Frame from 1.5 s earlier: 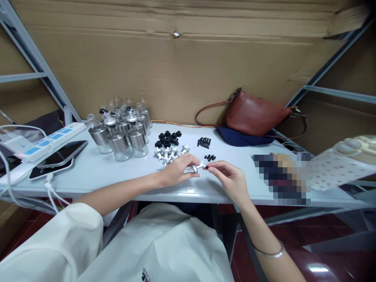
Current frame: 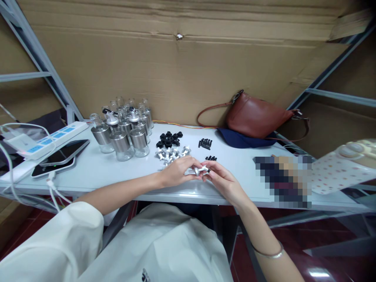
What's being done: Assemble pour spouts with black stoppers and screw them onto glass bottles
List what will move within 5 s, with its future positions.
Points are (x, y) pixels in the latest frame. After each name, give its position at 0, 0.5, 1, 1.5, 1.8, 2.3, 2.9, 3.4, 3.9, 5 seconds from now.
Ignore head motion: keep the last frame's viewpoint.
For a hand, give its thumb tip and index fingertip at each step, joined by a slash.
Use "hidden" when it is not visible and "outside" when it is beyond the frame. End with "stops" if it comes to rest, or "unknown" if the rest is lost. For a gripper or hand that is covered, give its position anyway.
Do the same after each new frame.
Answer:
silver pour spout: (199, 170) (199, 170) (200, 172) (200, 169) (199, 169) (202, 164) (203, 164) (205, 164) (206, 163) (204, 166)
black round stopper: hidden hidden hidden hidden hidden (183, 143) (196, 160) (199, 163) (200, 161) (199, 166)
left hand: (202, 178)/(203, 170) (202, 179)/(203, 170) (201, 181)/(201, 165) (167, 136)/(168, 139) (168, 138)/(167, 140) (178, 138)/(179, 141) (191, 155)/(191, 157) (193, 156)/(195, 158) (196, 163)/(199, 158) (195, 168)/(199, 167)
right hand: (209, 171)/(201, 166) (209, 171)/(202, 166) (205, 169)/(203, 170) (204, 167)/(203, 167) (204, 167)/(202, 167) (204, 166)/(207, 168) (207, 167)/(211, 170) (207, 167)/(213, 169) (209, 168)/(212, 169) (206, 168)/(207, 169)

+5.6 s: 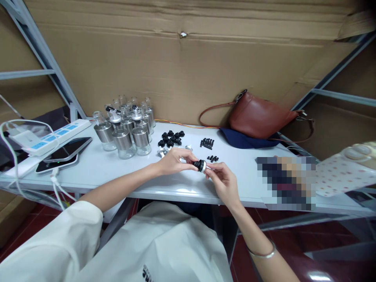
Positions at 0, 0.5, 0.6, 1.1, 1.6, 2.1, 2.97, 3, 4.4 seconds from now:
left hand: (199, 171)/(196, 165) (198, 171)/(197, 169) (198, 171)/(198, 170) (200, 172)/(197, 168) (202, 174)/(199, 165) (199, 173)/(196, 171) (200, 174)/(197, 174) (201, 174)/(197, 173) (201, 175)/(199, 169)
right hand: (206, 170)/(206, 168) (207, 168)/(208, 171) (207, 167)/(209, 172) (206, 170)/(207, 171) (206, 177)/(200, 174) (205, 172)/(203, 172) (204, 171)/(207, 174) (204, 171)/(207, 174) (206, 165)/(205, 171)

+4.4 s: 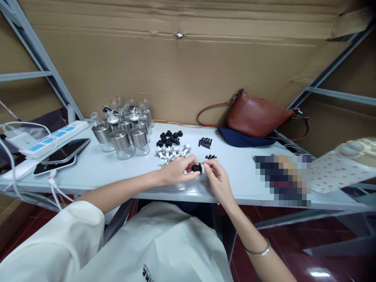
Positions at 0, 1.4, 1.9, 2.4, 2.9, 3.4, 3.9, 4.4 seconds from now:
silver pour spout: (201, 168) (201, 162) (199, 165) (197, 167) (196, 168) (196, 169) (199, 161) (200, 161)
left hand: (199, 174)/(197, 169) (202, 167)/(200, 163) (203, 171)/(194, 167) (197, 174)/(192, 167) (195, 177)/(192, 169) (195, 178)/(192, 171) (197, 169)/(196, 162) (200, 172)/(205, 159)
right hand: (204, 164)/(203, 170) (204, 166)/(201, 163) (201, 170)/(200, 166) (198, 172)/(200, 170) (196, 176)/(200, 173) (196, 178)/(200, 175) (198, 170)/(202, 166) (201, 169)/(206, 165)

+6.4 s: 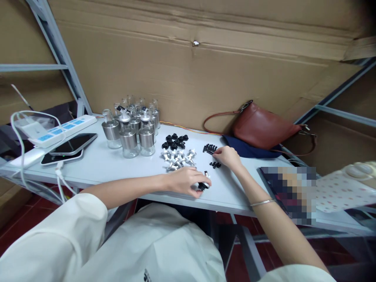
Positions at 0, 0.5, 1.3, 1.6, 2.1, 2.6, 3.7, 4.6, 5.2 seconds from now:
silver pour spout: (204, 180) (205, 175) (203, 175) (204, 176) (204, 178) (205, 178) (205, 178) (205, 170) (205, 171)
black round stopper: (202, 186) (203, 182) (200, 179) (201, 181) (201, 182) (202, 183) (202, 182) (202, 175) (202, 176)
black spout lever: (214, 153) (214, 153) (216, 161) (216, 170) (212, 172) (212, 172) (211, 171) (209, 162) (210, 164)
left hand: (200, 190)/(208, 187) (206, 194)/(210, 181) (204, 185)/(208, 164) (204, 187)/(211, 161) (204, 189)/(207, 169) (204, 189)/(210, 167) (205, 191)/(210, 167) (206, 182)/(207, 159) (207, 183)/(207, 162)
right hand: (214, 155)/(213, 155) (218, 152)/(216, 153) (215, 165)/(215, 172) (216, 175)/(214, 179) (214, 177)/(218, 180) (212, 178)/(217, 182) (213, 177)/(214, 180) (206, 179)/(211, 164) (207, 181)/(211, 167)

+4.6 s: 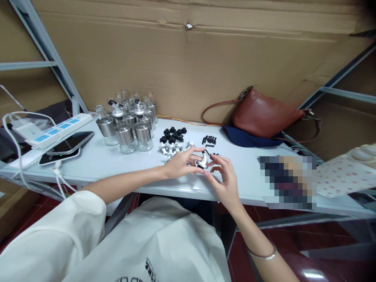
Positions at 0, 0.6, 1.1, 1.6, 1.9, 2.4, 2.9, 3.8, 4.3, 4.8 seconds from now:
silver pour spout: (203, 161) (203, 163) (203, 165) (204, 163) (206, 162) (203, 164) (208, 162) (210, 162) stops
black round stopper: (200, 167) (201, 167) (200, 170) (202, 167) (205, 167) (203, 167) (206, 167) (209, 166) stops
glass bottle with steel sleeve: (107, 126) (107, 126) (107, 126) (107, 126) (107, 126) (107, 126) (107, 126) (108, 127) (108, 140) (145, 163)
left hand: (204, 173)/(205, 151) (205, 175)/(205, 153) (204, 175)/(205, 156) (205, 173)/(207, 153) (204, 166)/(208, 160) (205, 166)/(199, 163) (188, 145)/(190, 143) (126, 123)/(98, 101) (110, 121)/(97, 116) (152, 146)/(147, 135)
right hand: (204, 171)/(209, 155) (206, 172)/(209, 158) (205, 172)/(207, 163) (207, 170)/(208, 162) (211, 166)/(212, 160) (205, 171)/(203, 163) (206, 171)/(211, 166) (207, 169)/(207, 161) stops

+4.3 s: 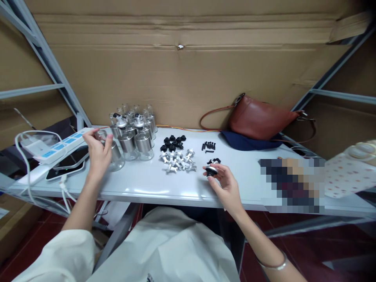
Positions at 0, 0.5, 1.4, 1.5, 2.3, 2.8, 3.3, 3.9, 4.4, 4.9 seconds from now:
silver pour spout: (212, 168) (211, 167) (217, 155) (210, 150) (195, 152) (195, 152) (194, 157) (192, 160) (188, 157) (91, 125)
black round stopper: (211, 172) (211, 172) (216, 162) (208, 158) (193, 158) (193, 159) (192, 162) hidden hidden hidden
black spout lever: hidden hidden (223, 143) (218, 138) hidden hidden hidden hidden hidden (86, 116)
glass bottle with steel sleeve: (112, 153) (146, 173) (189, 177) (188, 178) (186, 180) (186, 180) (185, 181) (186, 182) (182, 178) (102, 151)
left hand: (113, 134)/(101, 130) (152, 157)/(148, 146) (201, 170)/(192, 148) (202, 171)/(192, 146) (200, 175)/(192, 150) (199, 175)/(191, 152) (198, 176)/(189, 158) (198, 175)/(188, 162) (194, 173)/(183, 157) (105, 131)/(83, 128)
right hand: (209, 176)/(210, 167) (209, 175)/(209, 166) (209, 175)/(215, 150) (202, 172)/(209, 145) (192, 168)/(187, 149) (194, 168)/(189, 149) (195, 169)/(188, 154) (196, 168)/(183, 159) (200, 183)/(204, 159) (196, 202)/(178, 194)

